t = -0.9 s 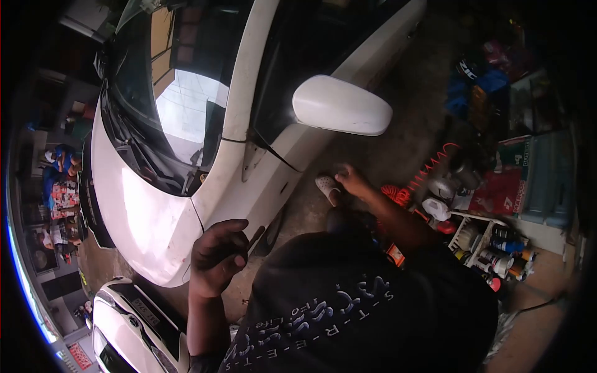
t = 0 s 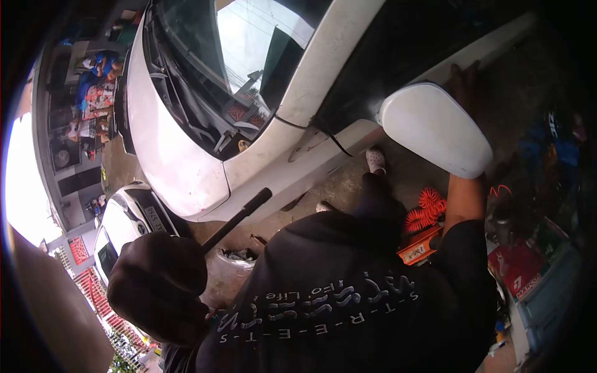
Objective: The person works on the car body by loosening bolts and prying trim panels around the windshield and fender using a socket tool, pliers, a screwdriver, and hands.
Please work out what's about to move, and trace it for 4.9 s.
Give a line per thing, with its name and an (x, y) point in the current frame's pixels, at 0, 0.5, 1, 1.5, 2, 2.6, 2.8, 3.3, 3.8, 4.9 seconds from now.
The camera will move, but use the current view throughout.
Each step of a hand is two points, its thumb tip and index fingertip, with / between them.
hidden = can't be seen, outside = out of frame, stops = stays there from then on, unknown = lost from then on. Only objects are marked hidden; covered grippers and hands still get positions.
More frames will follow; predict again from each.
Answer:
metal socket wrench: (233, 222) (230, 213) (233, 234) (233, 278) (252, 288) (248, 305) (259, 320) (315, 322) (325, 319) hidden
left hand: (194, 299)/(153, 265) (223, 244)/(222, 194) (249, 216)/(257, 195) (258, 250)/(253, 243) (266, 270)/(264, 265) (236, 301)/(236, 297) (244, 312)/(245, 309) (289, 322)/(293, 322) (297, 321)/(301, 321) (263, 269)/(265, 268)
right hand: (452, 80)/(476, 74) (451, 85)/(468, 71) (501, 68)/(515, 62) (464, 119)/(467, 108) (406, 207)/(407, 202) (249, 228)/(246, 214) (183, 190)/(183, 173) (193, 98)/(198, 91) (192, 88)/(197, 83) (275, 247)/(278, 244)

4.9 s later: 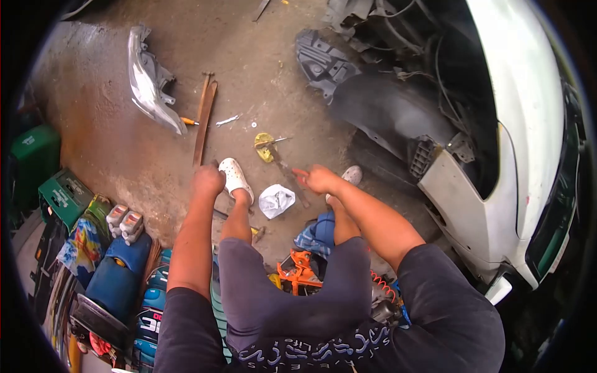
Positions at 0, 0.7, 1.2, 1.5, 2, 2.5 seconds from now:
red-handled pliers: (295, 174) (279, 113) (279, 113) (279, 113) (279, 113) hidden
slim screwdriver: (272, 142) (273, 136) (309, 221) (408, 272) (444, 265) (459, 268)
left hand: (219, 172)/(215, 169) (250, 187)/(247, 177) (270, 224)/(268, 213) (351, 258)/(358, 243) (533, 254)/(544, 248) (515, 263)/(527, 251)
right hand: (304, 180)/(306, 180) (268, 134)/(273, 133) (317, 236)/(315, 230) (403, 287)/(403, 279) (445, 268)/(445, 266) (456, 273)/(456, 273)

